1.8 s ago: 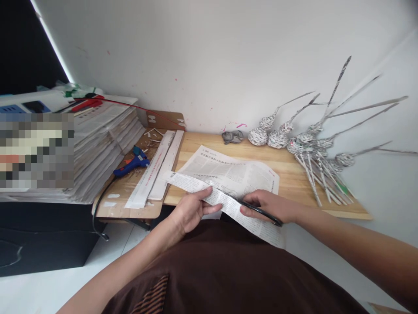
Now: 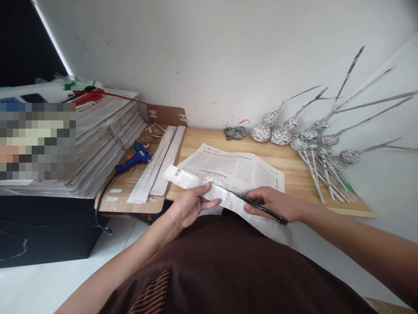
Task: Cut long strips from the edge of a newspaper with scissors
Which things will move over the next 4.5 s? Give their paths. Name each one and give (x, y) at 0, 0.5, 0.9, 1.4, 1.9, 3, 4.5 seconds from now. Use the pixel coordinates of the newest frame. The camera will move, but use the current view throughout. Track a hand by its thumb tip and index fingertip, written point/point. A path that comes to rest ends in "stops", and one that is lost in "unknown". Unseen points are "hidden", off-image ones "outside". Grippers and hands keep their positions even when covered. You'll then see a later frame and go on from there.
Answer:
black-handled scissors: (253, 204) (252, 203) (248, 202) (252, 200) (245, 200) (243, 205) (244, 205)
newspaper sheet: (232, 173) (231, 172) (230, 171) (230, 168) (221, 163) (222, 172) (222, 174)
left hand: (212, 185)/(213, 179) (211, 184)/(212, 178) (211, 185)/(213, 180) (205, 181)/(207, 177) (202, 183)/(204, 178) (212, 194)/(206, 177) (208, 193)/(203, 175)
right hand: (242, 213)/(258, 212) (242, 214)/(261, 210) (236, 211)/(254, 210) (243, 211)/(261, 205) (235, 209)/(249, 209) (233, 213)/(251, 208) (235, 214)/(256, 207)

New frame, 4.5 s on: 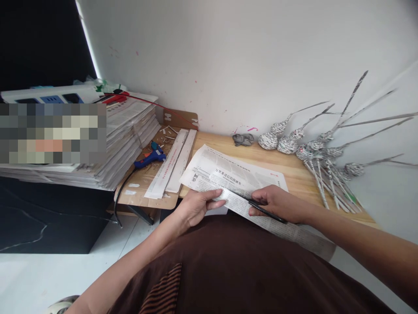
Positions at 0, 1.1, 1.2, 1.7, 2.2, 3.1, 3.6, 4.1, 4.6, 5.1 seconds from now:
black-handled scissors: (256, 206) (254, 205) (254, 204) (249, 203) (250, 202) (247, 203) (243, 203) (241, 202) (238, 201) (237, 198)
newspaper sheet: (235, 176) (236, 175) (236, 176) (237, 175) (239, 176) (243, 177) (244, 177) (246, 178) (247, 177) (245, 174)
long newspaper strip: (242, 208) (242, 208) (242, 208) (239, 208) (245, 212) (243, 213) (243, 215) stops
left hand: (222, 192)/(216, 176) (213, 183)/(214, 178) (213, 183)/(215, 178) (213, 184)/(216, 179) (207, 182)/(208, 178) (208, 182)/(209, 180) (209, 183)/(210, 180) (206, 181)/(212, 181) (204, 181)/(212, 181) (206, 182)/(215, 183)
right hand: (248, 214)/(266, 209) (246, 214)/(265, 206) (244, 213)/(263, 206) (242, 212)/(259, 204) (245, 212)/(262, 204) (239, 211)/(257, 206) (234, 211)/(249, 207) (232, 211)/(249, 206) (231, 209)/(249, 204) (226, 207)/(242, 201)

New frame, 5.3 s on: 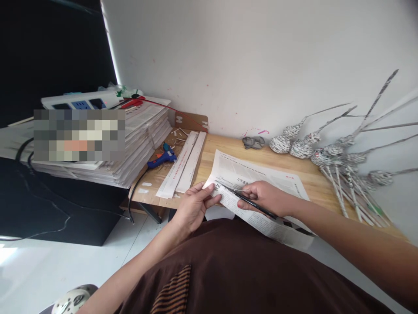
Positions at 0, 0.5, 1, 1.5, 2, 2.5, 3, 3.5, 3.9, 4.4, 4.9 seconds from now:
black-handled scissors: (248, 201) (246, 198) (246, 198) (245, 200) (243, 199) (240, 201) (239, 199) (233, 196) (232, 196) (294, 185) (313, 185)
newspaper sheet: (255, 178) (254, 176) (253, 176) (253, 177) (253, 176) (251, 176) (249, 174) stops
long newspaper strip: (257, 222) (255, 217) (254, 217) (254, 218) (251, 217) (249, 216) (248, 216) (242, 214) stops
left hand: (215, 185)/(216, 184) (211, 181)/(209, 185) (208, 177)/(206, 182) (207, 179)/(205, 184) (209, 182)/(206, 184) (210, 182)/(207, 186) (210, 183)/(206, 185) (208, 184)/(203, 187) (206, 186)/(202, 188) (200, 193)/(196, 196) (211, 200)/(205, 201)
right hand: (236, 209)/(253, 205) (234, 208)/(246, 205) (232, 208)/(246, 206) (232, 210)/(248, 205) (230, 208)/(245, 205) (229, 208)/(243, 204) (227, 206)/(244, 202) (219, 204)/(238, 198) (218, 205)/(235, 199) (281, 191)/(291, 195) unknown

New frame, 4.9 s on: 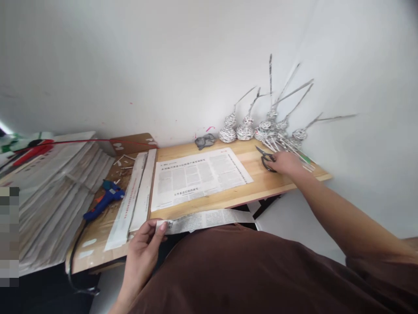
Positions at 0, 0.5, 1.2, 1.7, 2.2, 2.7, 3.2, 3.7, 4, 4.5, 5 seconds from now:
black-handled scissors: (248, 166) (262, 159) (262, 159) (262, 159) (262, 159) (259, 158) (258, 154) (215, 212) (216, 213) (214, 212) (214, 207)
long newspaper strip: (208, 219) (207, 215) (169, 189) (155, 170) (180, 185) (177, 188) (167, 183) (165, 171) (164, 171) (165, 173) (172, 177)
left hand: (167, 224)/(165, 226) (170, 213)/(168, 214) (86, 178)/(106, 178) (190, 180)/(186, 182) (200, 189)/(199, 194) (197, 195)/(198, 195) (185, 187)/(188, 185) (177, 171)/(184, 167) (177, 172)/(183, 167) (179, 174)/(186, 170) (195, 186)/(194, 180)

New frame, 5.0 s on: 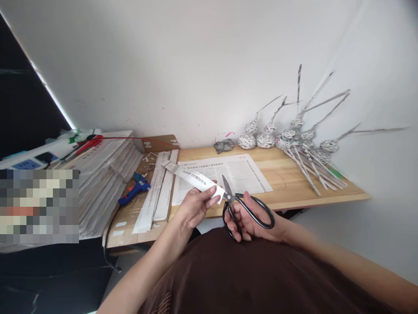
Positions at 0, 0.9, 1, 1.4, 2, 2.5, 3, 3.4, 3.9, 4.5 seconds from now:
black-handled scissors: (240, 207) (244, 213) (243, 211) (241, 213) stops
long newspaper strip: (195, 177) (200, 180) (199, 182) (198, 184) stops
left hand: (214, 188)/(214, 182) (207, 184)/(211, 185) (209, 187)/(210, 188) (209, 190)/(211, 190) (209, 192)/(211, 191) (209, 191)/(211, 191) (208, 189)/(211, 191) (211, 189)/(213, 190) stops
right hand: (245, 188)/(228, 222) (241, 199)/(243, 226) (242, 196)/(240, 225) (240, 196)/(237, 229) (238, 198)/(235, 228) (236, 200)/(235, 230) stops

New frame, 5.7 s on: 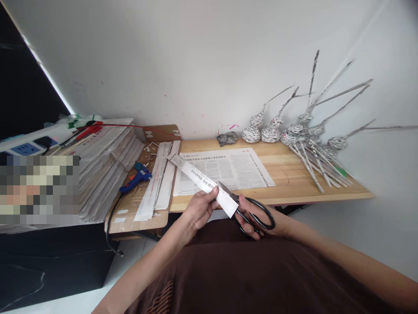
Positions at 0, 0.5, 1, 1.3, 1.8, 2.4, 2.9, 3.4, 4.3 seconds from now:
long newspaper strip: (204, 182) (206, 185) (211, 188) (214, 188) (215, 188) (219, 193) (222, 194) (224, 197) (222, 203)
left hand: (220, 188)/(220, 189) (224, 193)/(224, 193) (212, 184)/(214, 181) (216, 186)/(214, 184) (220, 189)/(218, 187) (211, 183)/(210, 182) (216, 185)/(213, 182) (214, 183)/(214, 183) (212, 183)/(211, 182)

